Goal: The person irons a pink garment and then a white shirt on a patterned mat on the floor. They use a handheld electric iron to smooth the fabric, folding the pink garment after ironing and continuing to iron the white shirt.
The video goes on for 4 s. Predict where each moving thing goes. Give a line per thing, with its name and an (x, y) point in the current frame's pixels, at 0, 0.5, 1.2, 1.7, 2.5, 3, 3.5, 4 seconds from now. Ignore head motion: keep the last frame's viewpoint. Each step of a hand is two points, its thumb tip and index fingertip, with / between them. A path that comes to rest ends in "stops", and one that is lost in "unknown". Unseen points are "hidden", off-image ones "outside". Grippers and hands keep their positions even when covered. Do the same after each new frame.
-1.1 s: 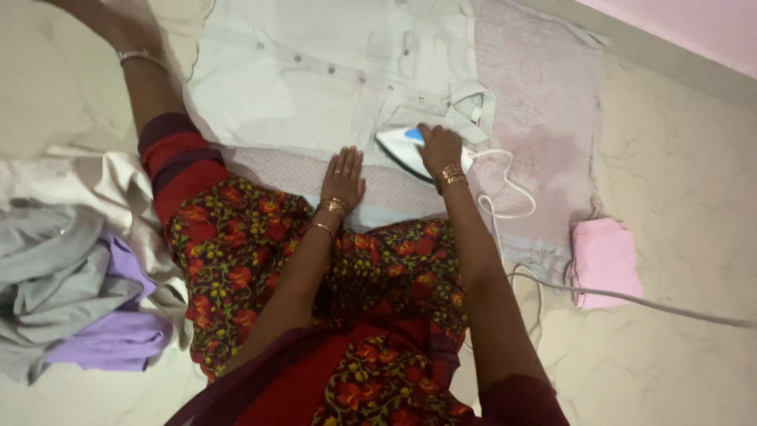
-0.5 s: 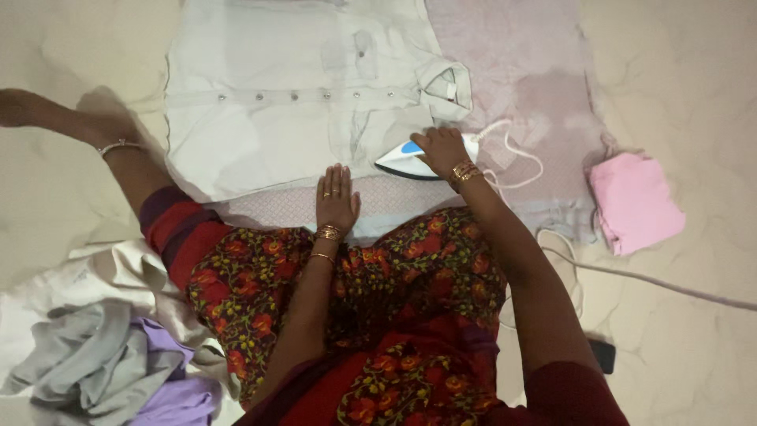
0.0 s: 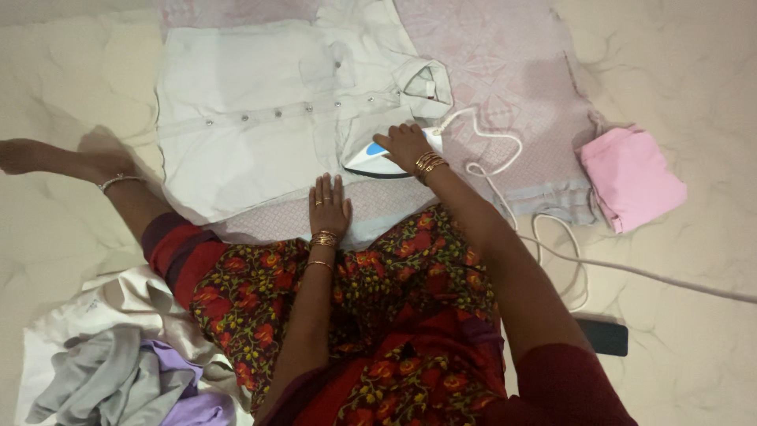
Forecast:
white and blue electric iron: (393, 155) (425, 155) (411, 143) (430, 148) (452, 162) (451, 154) (449, 156) (481, 180)
left hand: (348, 199)/(336, 175) (365, 177)/(353, 153) (376, 169)/(352, 142) (378, 171)/(352, 144) (377, 172)/(353, 145) (373, 171)/(349, 145) (368, 173)/(347, 148) (348, 218)/(324, 194)
right hand: (385, 156)/(378, 140) (419, 150)/(417, 132) (404, 136)/(405, 119) (434, 135)/(433, 123) (452, 154)/(459, 137) (448, 146)/(453, 128) (449, 152)/(449, 132) (479, 179)/(483, 160)

